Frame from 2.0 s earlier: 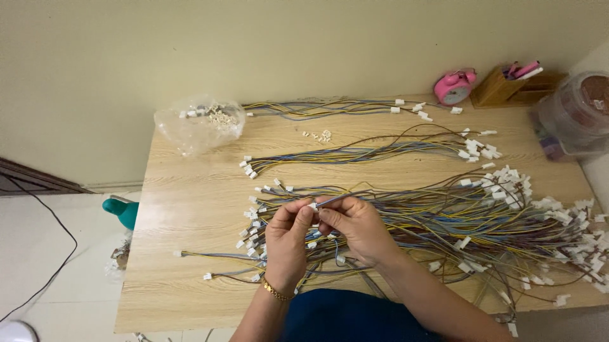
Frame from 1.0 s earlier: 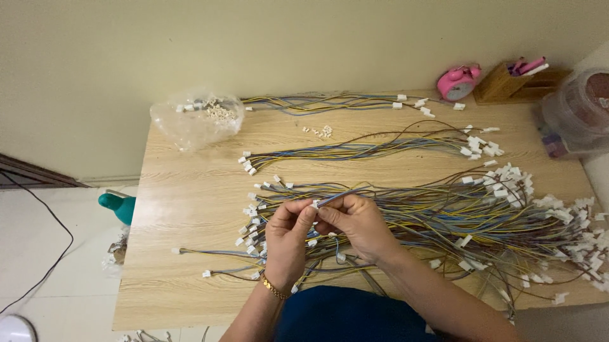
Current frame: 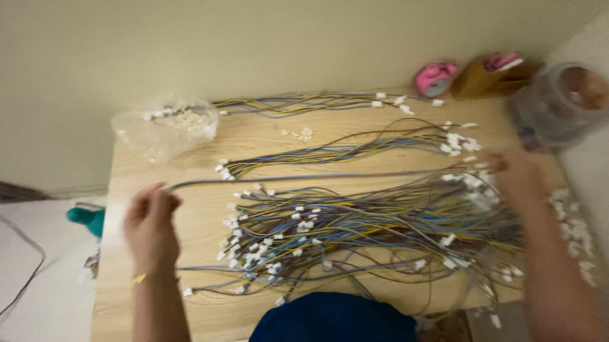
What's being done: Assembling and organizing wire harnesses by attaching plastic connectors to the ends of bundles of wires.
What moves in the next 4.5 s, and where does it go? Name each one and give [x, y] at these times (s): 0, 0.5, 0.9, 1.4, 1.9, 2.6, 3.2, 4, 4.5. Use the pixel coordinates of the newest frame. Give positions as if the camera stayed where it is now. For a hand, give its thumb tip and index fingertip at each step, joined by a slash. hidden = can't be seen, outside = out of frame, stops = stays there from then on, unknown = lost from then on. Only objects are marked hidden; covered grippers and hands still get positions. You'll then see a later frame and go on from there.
wire harness with white connectors: [331, 176] [353, 163] hidden hidden hidden hidden hidden hidden hidden
wire harness with white connectors: hidden hidden hidden hidden hidden [369, 211] [369, 212] [363, 215] [388, 184]
left hand: [161, 191]/[162, 186] [234, 181]/[230, 178] [280, 199]/[277, 189] [269, 233]/[265, 222] [257, 221]/[253, 213] [256, 223]/[252, 216] [246, 201]/[249, 197] [182, 240]/[196, 234] [200, 214]/[207, 207]
right hand: [496, 168]/[498, 170] [453, 159]/[456, 137] [354, 193]/[358, 189] [352, 227]/[354, 220] [336, 220]/[342, 216] [346, 216]/[346, 212] [344, 214]/[347, 203] [545, 179]/[541, 176] [603, 144]/[598, 146]

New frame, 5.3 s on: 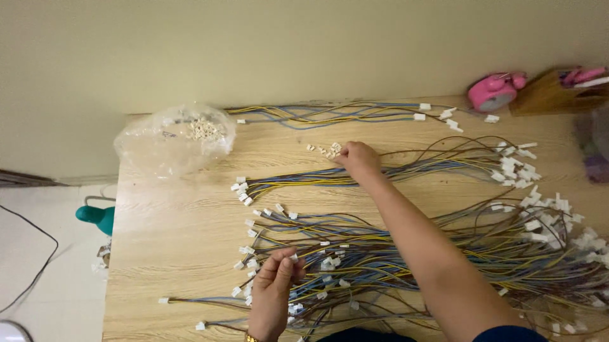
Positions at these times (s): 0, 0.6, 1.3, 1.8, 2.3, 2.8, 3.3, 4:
wire harness with white connectors: [409, 253] [409, 241] [445, 281] [455, 302] [449, 290] [450, 284] [446, 280] [449, 287]
small cream plastic clip: [340, 153] [364, 162] [349, 289] [345, 290] [344, 291] [340, 295] [355, 304] [347, 293]
left hand: [287, 260]/[294, 253] [287, 247]/[294, 239] [298, 265]/[310, 260] [325, 301]/[330, 284] [311, 278]/[313, 279] [315, 278]/[318, 276] [304, 274]/[310, 275] [316, 279]/[318, 277]
right hand: [334, 160]/[343, 157] [368, 161]/[363, 157] [353, 303]/[345, 287] [346, 300]/[343, 283] [343, 303]/[343, 282] [340, 304]/[338, 286] [352, 314]/[352, 296] [345, 303]/[345, 286]

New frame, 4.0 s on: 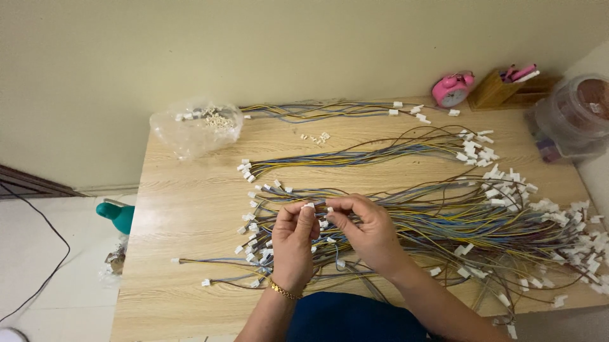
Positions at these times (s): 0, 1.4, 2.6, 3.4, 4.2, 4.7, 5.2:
wire harness with white connectors: [404, 199] [407, 194] [411, 196] [405, 198] [376, 203] [380, 196] [377, 195]
small cream plastic clip: [330, 209] [330, 212] [327, 215] [314, 210] hidden hidden hidden
left hand: [307, 208]/[309, 208] [313, 212]/[314, 210] [318, 217]/[323, 213] [307, 211]/[312, 211] [278, 217]/[284, 221] stops
right hand: [329, 216]/[328, 204] [337, 214]/[333, 211] [334, 217]/[330, 210] [320, 213]/[317, 206] [318, 150]/[318, 147] [318, 147]/[321, 146] [315, 154]/[318, 150]

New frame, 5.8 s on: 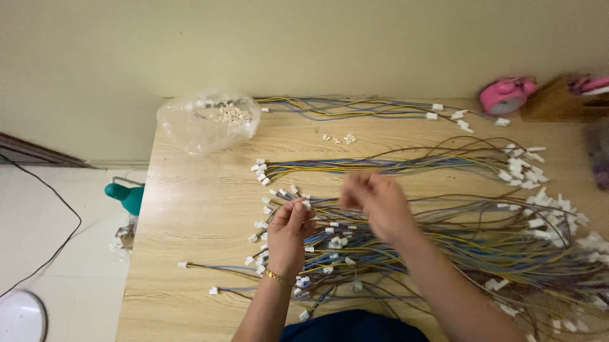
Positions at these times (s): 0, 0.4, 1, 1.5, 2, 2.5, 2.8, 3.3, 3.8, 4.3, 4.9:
wire harness with white connectors: [419, 203] [447, 230] [460, 234] [463, 234] [462, 230] [459, 229] [459, 230] [449, 238] [383, 195] [403, 173] hidden
small cream plastic clip: [342, 183] [342, 230] [347, 228] [345, 228] [347, 227] hidden hidden hidden hidden hidden hidden
left hand: [298, 204]/[305, 203] [323, 221]/[329, 214] [336, 230]/[340, 225] [333, 228]/[336, 220] [338, 229]/[341, 223] [333, 224]/[337, 219] [330, 222]/[336, 216] [324, 223]/[328, 217] [223, 190]/[227, 189] [260, 174]/[259, 174] [276, 214]/[276, 204]
right hand: [350, 183]/[346, 187] [346, 234]/[337, 228] [352, 232]/[346, 232] [356, 230]/[348, 226] [357, 229]/[351, 229] [346, 230]/[339, 231] [354, 225]/[345, 225] [350, 240]/[347, 244] [497, 186]/[488, 184] [546, 172]/[552, 160] [384, 221]/[384, 214]

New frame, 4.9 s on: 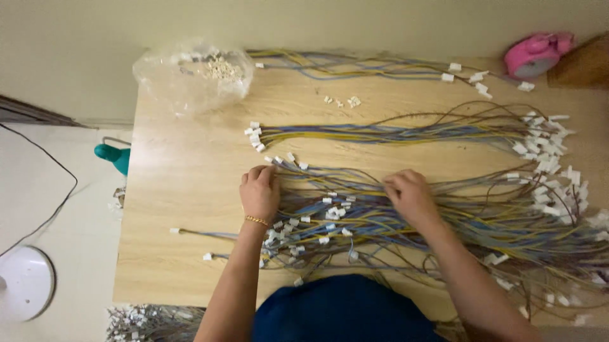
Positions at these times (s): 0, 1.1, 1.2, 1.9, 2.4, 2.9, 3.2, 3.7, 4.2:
left hand: [275, 178]/[275, 168] [266, 185]/[261, 171] [267, 187]/[263, 178] [296, 196]/[293, 190] [317, 206]/[313, 197] [325, 202]/[327, 191] [293, 198]/[296, 193] [262, 185]/[249, 181] [307, 211]/[308, 206]
right hand: [387, 188]/[387, 181] [396, 232]/[407, 213] [397, 230]/[406, 211] [396, 229]/[406, 209] [396, 227]/[406, 209] [395, 228]/[406, 209] [395, 227]/[406, 209] [394, 228]/[403, 209] [396, 226]/[398, 224]

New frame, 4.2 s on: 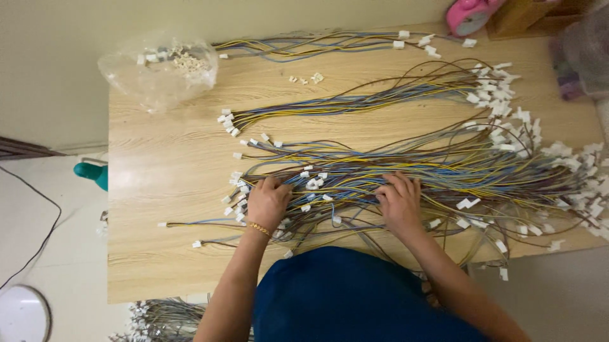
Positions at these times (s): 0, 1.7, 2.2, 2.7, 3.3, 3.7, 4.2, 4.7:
wire harness with white connectors: [385, 188] [342, 211] [331, 195] [321, 182] [388, 171] [374, 163] [370, 148] [405, 160]
small cream plastic clip: hidden hidden hidden hidden hidden hidden [317, 80] [340, 158]
left hand: [290, 194]/[290, 189] [144, 245]/[153, 242] unknown
right hand: [378, 196]/[380, 194] [544, 175]/[524, 173] [417, 203]/[416, 203] [568, 149]/[557, 142] [381, 93]/[381, 88] [307, 99]/[315, 97] [315, 89]/[321, 90] [343, 163]/[336, 157]

